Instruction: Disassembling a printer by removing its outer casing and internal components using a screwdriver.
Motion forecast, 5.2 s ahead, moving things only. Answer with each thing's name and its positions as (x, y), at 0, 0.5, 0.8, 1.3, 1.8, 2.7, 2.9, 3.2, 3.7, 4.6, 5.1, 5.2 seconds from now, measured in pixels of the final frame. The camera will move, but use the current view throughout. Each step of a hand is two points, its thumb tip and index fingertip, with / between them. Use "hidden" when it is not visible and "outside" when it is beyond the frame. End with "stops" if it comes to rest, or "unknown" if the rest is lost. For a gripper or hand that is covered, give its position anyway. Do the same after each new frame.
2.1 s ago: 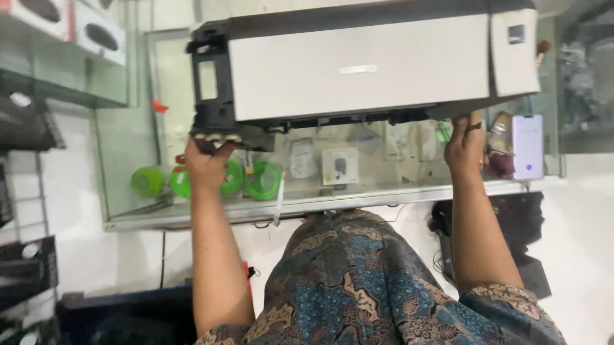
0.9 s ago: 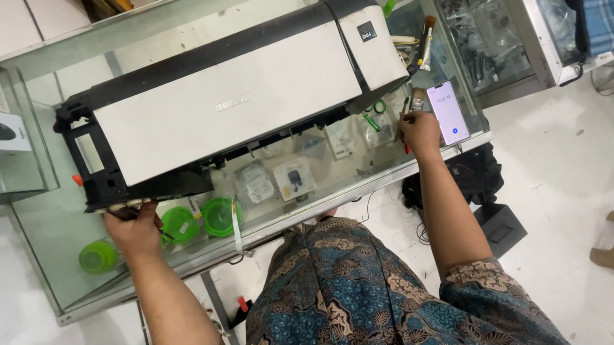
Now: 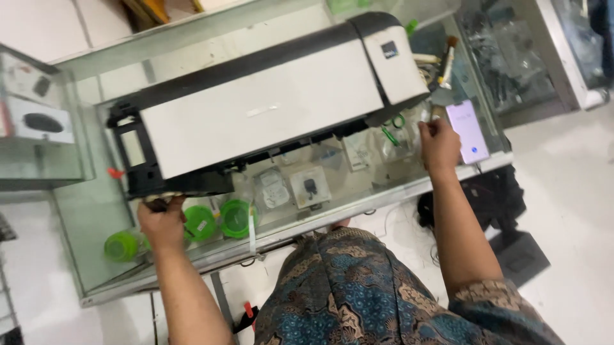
white and black Canon printer: (264, 110) (311, 96) (289, 109) (260, 97) (259, 94) (280, 91) (280, 91) (255, 96) (273, 96) (274, 115) (267, 116) (264, 114)
screwdriver with dark translucent handle: (158, 205) (182, 217) (170, 234) (197, 241) (227, 243) (207, 269) (206, 272) (225, 268) (261, 271) (236, 286) (230, 242) (233, 235)
left hand: (182, 190)/(176, 204) (211, 208)/(182, 194) (198, 220)/(171, 211) (222, 223)/(190, 220) (254, 226)/(221, 220) (222, 253)/(215, 245) (215, 256)/(211, 248) (235, 254)/(220, 243) (272, 266)/(258, 244) (246, 285)/(242, 273) (240, 239)/(224, 229) (245, 231)/(230, 223)
right hand: (421, 124)/(429, 125) (418, 95)/(414, 79) (393, 97)/(403, 80) (345, 24)/outside (337, 57)/(345, 29) (346, 140)/(342, 138) (323, 151)/(315, 145) (254, 244)/(248, 194) (264, 247)/(279, 184) (256, 235)/(284, 186) (253, 228)/(273, 198) (253, 230)/(274, 203)

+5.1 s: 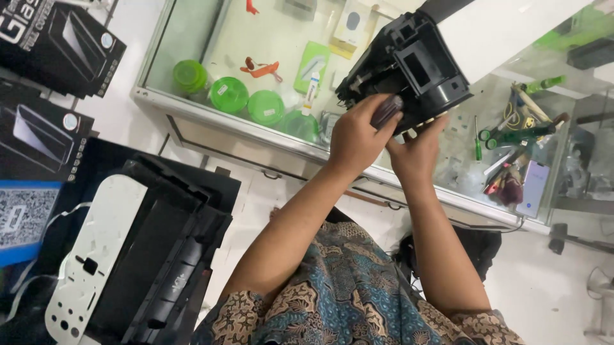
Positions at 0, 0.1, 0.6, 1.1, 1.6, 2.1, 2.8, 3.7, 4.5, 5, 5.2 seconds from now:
white and black Canon printer: (460, 48) (459, 45) (478, 45) (486, 43) (485, 51) (485, 53) (480, 65) (481, 58) (495, 48) (494, 55) (491, 59)
screwdriver with dark translucent handle: (386, 112) (387, 111) (390, 116) (409, 113) (409, 113) (415, 124) (382, 86) (302, 103) (396, 96) (395, 91) (399, 88)
black ink cartridge: hidden hidden hidden hidden hidden hidden (411, 111) (317, 103) (312, 104) stops
left hand: (400, 114)/(392, 97) (404, 113)/(395, 98) (416, 119)/(410, 107) (412, 119)/(440, 80) (406, 124)/(425, 95) (420, 123)/(435, 103) (406, 96)/(415, 80) (309, 108)/(295, 87) (399, 98)/(411, 57) (404, 101)/(413, 52) (404, 102)/(412, 43)
right hand: (389, 122)/(430, 109) (388, 125)/(427, 114) (396, 141)/(437, 126) (403, 148)/(453, 112) (414, 145)/(463, 117) (418, 151)/(465, 123) (424, 153)/(471, 126) (437, 143)/(477, 120) (452, 124)/(528, 90) (438, 126)/(515, 104) (449, 130)/(511, 106)

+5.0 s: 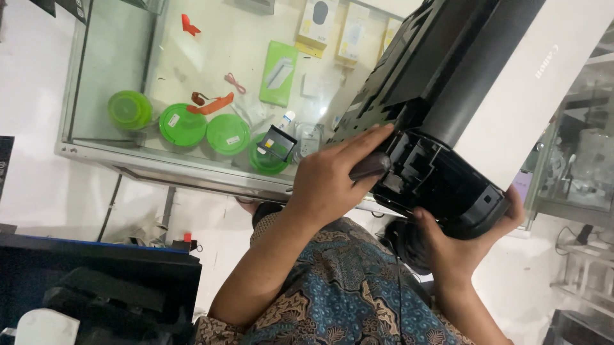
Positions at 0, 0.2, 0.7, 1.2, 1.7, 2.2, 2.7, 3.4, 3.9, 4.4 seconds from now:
white and black Canon printer: (485, 101) (481, 104) (480, 110) (458, 96) (460, 108) (470, 112) (466, 110) (474, 120) (468, 122) (473, 129)
screwdriver with dark translucent handle: (369, 167) (374, 164) (377, 182) (365, 190) (359, 195) (476, 170) (475, 170) (464, 150) (446, 208) (444, 205)
left hand: (381, 173)/(388, 125) (381, 173)/(387, 115) (380, 186)/(400, 129) (368, 193)/(385, 145) (390, 184)/(389, 171) (464, 164)/(511, 147) (462, 174)/(505, 144) (478, 159)/(505, 122) (424, 206)/(462, 139) (440, 204)/(461, 141)
right hand: (421, 208)/(510, 189) (434, 205)/(506, 188) (424, 215)/(505, 184) (440, 216)/(497, 171) (463, 215)/(495, 180) (467, 205)/(505, 181) (466, 204)/(503, 183) (490, 212)/(489, 174) (463, 211)/(493, 180) (504, 227)/(500, 178)

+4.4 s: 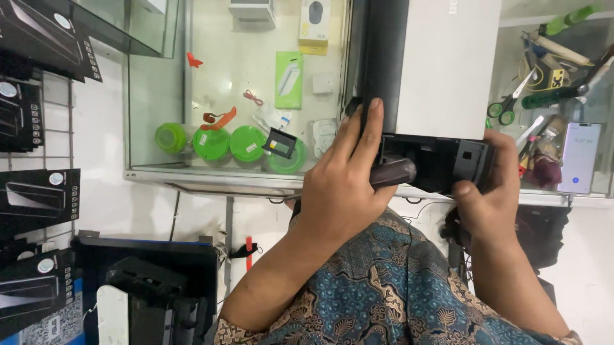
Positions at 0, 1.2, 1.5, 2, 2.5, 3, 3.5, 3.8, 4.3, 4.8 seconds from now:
white and black Canon printer: (427, 91) (397, 110) (407, 110) (412, 114) (412, 112) (428, 97) (427, 105) (439, 82) stops
screwdriver with dark translucent handle: (389, 173) (353, 185) (357, 184) (355, 184) (353, 185) (384, 214) (344, 226) (273, 225) (330, 214) (322, 203)
left hand: (397, 174)/(379, 107) (398, 190)/(362, 123) (394, 188)/(360, 120) (395, 199)/(362, 120) (395, 199)/(363, 121) (406, 191)/(374, 146) (361, 225)/(372, 239) (280, 221)/(298, 228) (326, 218)/(334, 227) (328, 204)/(329, 204)
right hand: (465, 187)/(478, 137) (454, 199)/(494, 146) (425, 201)/(439, 164) (432, 187)/(433, 166) (424, 189)/(422, 168) (446, 200)/(494, 136) (441, 199)/(486, 142) (518, 187)/(540, 147) (525, 198)/(540, 174) (486, 180)/(484, 175)

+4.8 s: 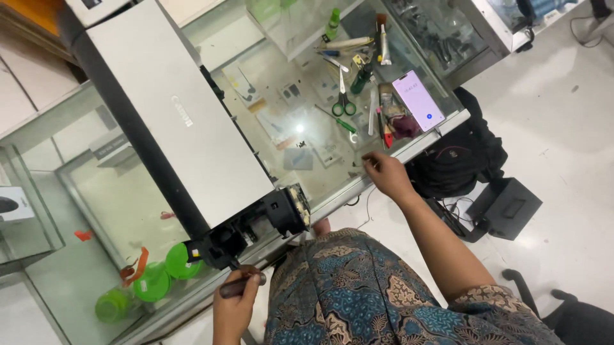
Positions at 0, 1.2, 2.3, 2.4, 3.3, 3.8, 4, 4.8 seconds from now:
white and black Canon printer: (182, 125) (182, 125) (182, 125) (182, 125) (249, 142) (253, 139) (255, 137) (259, 137)
screwdriver with dark translucent handle: (241, 285) (185, 271) (175, 270) stops
flat metal pry tool: (372, 111) hidden (351, 202) (326, 243) (271, 267) (280, 251) (286, 241) (257, 271)
left hand: (255, 276)/(258, 274) (203, 261)/(165, 265) (203, 329)/(194, 317) (254, 314)/(250, 299) (292, 293)/(279, 272) (329, 279)/(294, 238) (343, 267)/(302, 230) (283, 294)/(275, 265)
right hand: (365, 164)/(363, 159) (366, 134)/(370, 128) (352, 202)/(358, 194) (335, 240)/(339, 233) (297, 237)/(290, 179) (300, 229)/(294, 173) (300, 226)/(297, 172) (305, 227)/(295, 167)

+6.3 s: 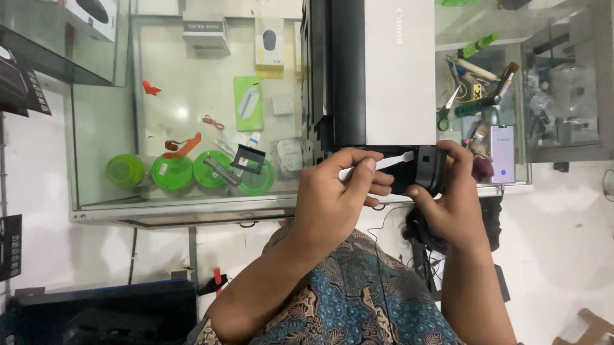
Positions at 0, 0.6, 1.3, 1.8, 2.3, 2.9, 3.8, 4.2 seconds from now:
white and black Canon printer: (374, 91) (385, 80) (388, 71) (384, 69) (381, 69) (382, 87) (381, 83) (379, 75)
flat metal pry tool: (379, 165) (389, 156) hidden hidden hidden (378, 163) (402, 161) (410, 156)
left hand: (368, 162)/(381, 161) (377, 152)/(391, 152) (435, 149)/(428, 149) (479, 140)/(448, 152) (477, 148)/(454, 152) (369, 148)/(381, 151) (387, 161)/(390, 156) (399, 163)/(398, 159)
right hand: (408, 188)/(441, 145) (407, 190)/(437, 145) (409, 192)/(436, 142) (419, 195)/(436, 145) (416, 195)/(433, 154) (411, 197)/(433, 146) (407, 195)/(428, 144) (407, 197)/(427, 145)

